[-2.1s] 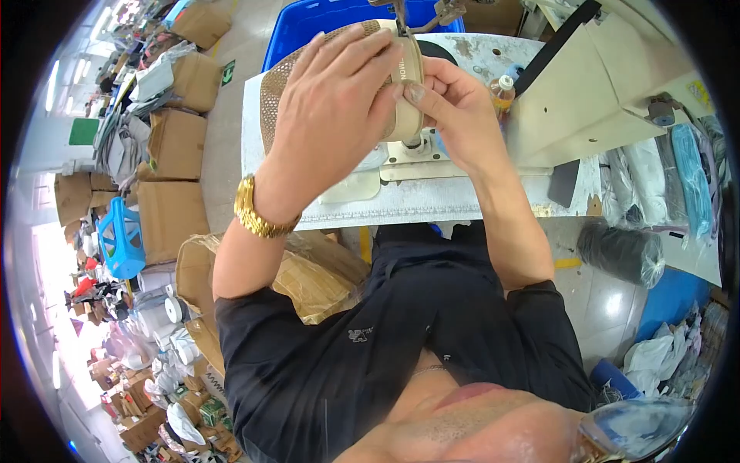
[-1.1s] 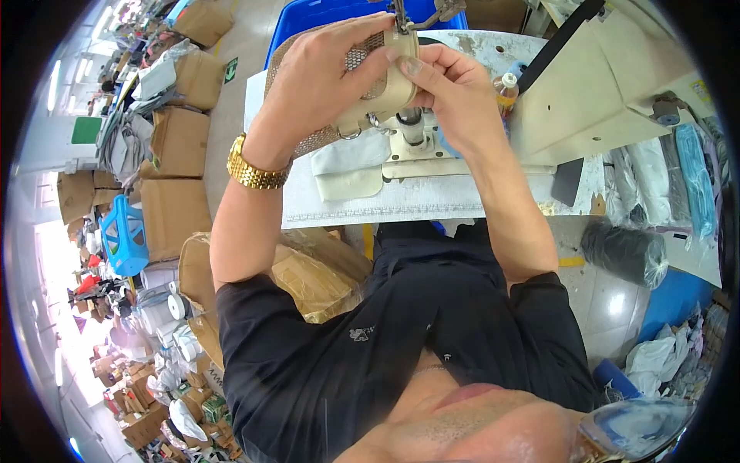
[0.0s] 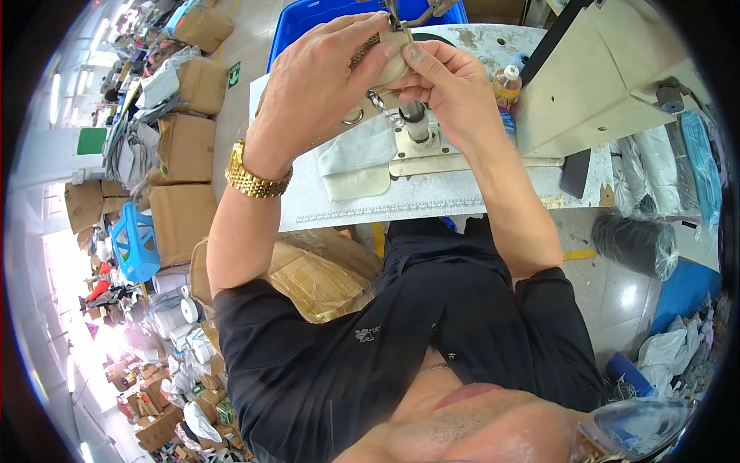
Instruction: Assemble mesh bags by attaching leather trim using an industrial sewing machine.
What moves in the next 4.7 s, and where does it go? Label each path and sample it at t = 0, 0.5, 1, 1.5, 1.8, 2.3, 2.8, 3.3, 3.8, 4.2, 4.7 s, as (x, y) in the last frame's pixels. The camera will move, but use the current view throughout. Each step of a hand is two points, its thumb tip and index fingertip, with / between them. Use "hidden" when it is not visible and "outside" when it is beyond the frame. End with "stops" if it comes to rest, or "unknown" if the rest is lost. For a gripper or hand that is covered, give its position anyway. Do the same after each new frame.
tan mesh bag with beige leather trim: (356, 79) (342, 96) (338, 102) (346, 105) (344, 103) (362, 106) (384, 104) (398, 106) (421, 107) stops
left hand: (390, 51)/(385, 21) (383, 42)/(379, 17) (384, 38)/(374, 27) (382, 33)/(391, 21) (387, 43)/(410, 26) (386, 40)/(393, 15) (390, 33)/(394, 18) (415, 64)/(386, 23) (429, 78)/(379, 22) (422, 72)/(375, 19) (420, 75)/(377, 18)
right hand: (410, 55)/(396, 56) (399, 75)/(389, 65) (399, 72)/(389, 62) (405, 73)/(398, 63) (401, 82)/(388, 82) (418, 65)/(407, 63) (423, 48)/(414, 43) (427, 40)/(418, 32) (431, 36)/(414, 25) (437, 37)/(419, 18) (432, 64)/(424, 41)

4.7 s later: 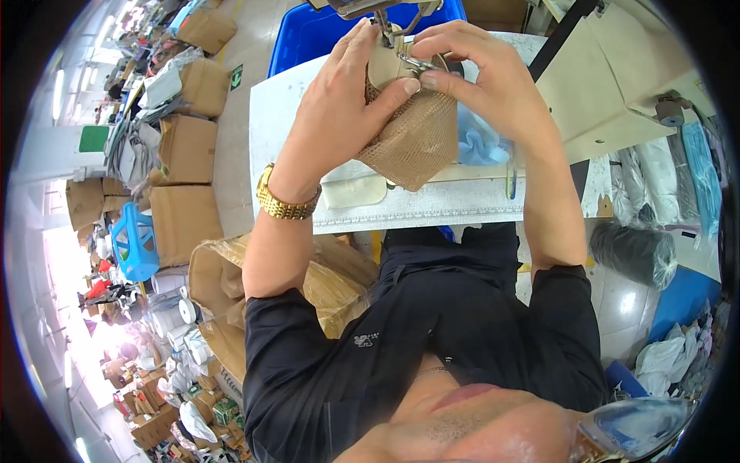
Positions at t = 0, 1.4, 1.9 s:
tan mesh bag with beige leather trim: (410, 120) (391, 112) (403, 105)
left hand: (415, 87)/(373, 28) (405, 74)/(383, 40) (425, 65)/(412, 32)

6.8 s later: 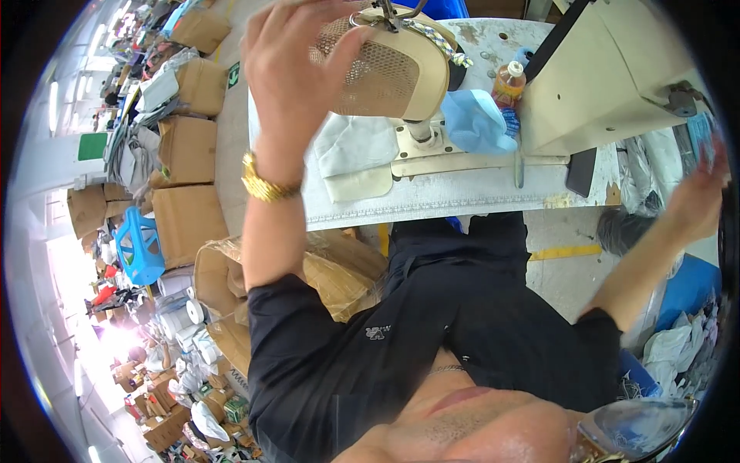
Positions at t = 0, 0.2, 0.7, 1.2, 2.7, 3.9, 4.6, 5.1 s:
tan mesh bag with beige leather trim: (379, 67) (385, 58) (393, 55) (391, 47) (373, 51) (352, 76) (353, 92) (360, 94)
left hand: (367, 37)/(358, 16) (391, 60)/(382, 45) (389, 27)/(378, 19) (387, 53)/(379, 25) (385, 37)/(369, 25) (375, 65)/(377, 44) (382, 57)/(381, 30) (391, 85)/(385, 41)
right hand: (699, 167)/(692, 134) (484, 83)/(469, 68) (404, 77)/(395, 82) (391, 79)/(379, 81) (394, 56)/(390, 65) (393, 91)/(395, 66) (395, 109)/(388, 72) (407, 124)/(397, 92)

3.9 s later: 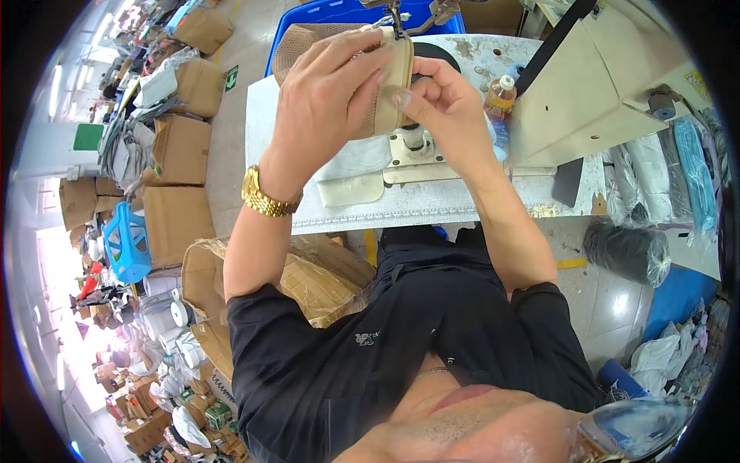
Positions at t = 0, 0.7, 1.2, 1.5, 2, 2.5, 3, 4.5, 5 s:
tan mesh bag with beige leather trim: (358, 79) (358, 93) (365, 96) (360, 85) (361, 75) (356, 74) (363, 74) (376, 119) (406, 121)
left hand: (381, 70)/(385, 51) (388, 63)/(389, 38) (395, 89)/(392, 48) (398, 81)/(389, 39) (392, 54)/(384, 24) (392, 77)/(390, 41) (389, 49)/(381, 22) (390, 52)/(395, 21) (390, 40)/(392, 21)
right hand: (395, 96)/(397, 73) (397, 111)/(392, 78) (407, 126)/(398, 97) (404, 108)/(395, 83) (403, 82)/(393, 72) (414, 71)/(395, 65) (410, 65)/(398, 62) (406, 64)/(406, 64) (432, 53)/(421, 47)

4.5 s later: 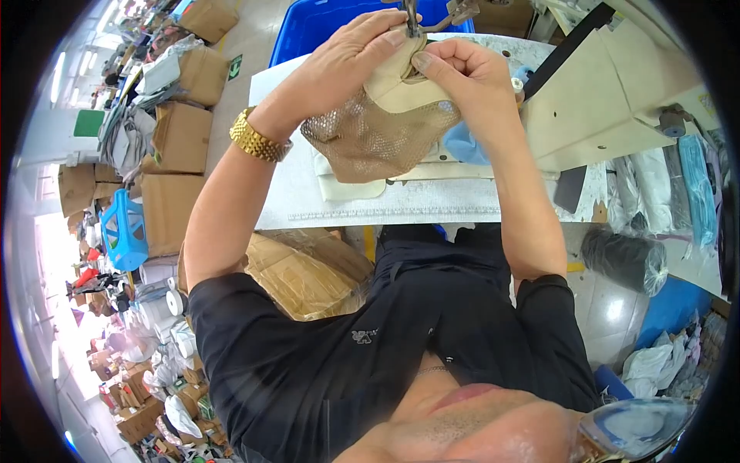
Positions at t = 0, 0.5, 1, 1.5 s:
tan mesh bag with beige leather trim: (382, 116) (412, 119) (423, 115) (425, 112)
left hand: (399, 48)/(406, 17) (400, 36)/(402, 17) (437, 80)/(397, 14) (435, 50)/(409, 10)
right hand: (415, 61)/(415, 61) (443, 52)/(431, 44) (441, 49)/(430, 41) (451, 37)/(446, 36)

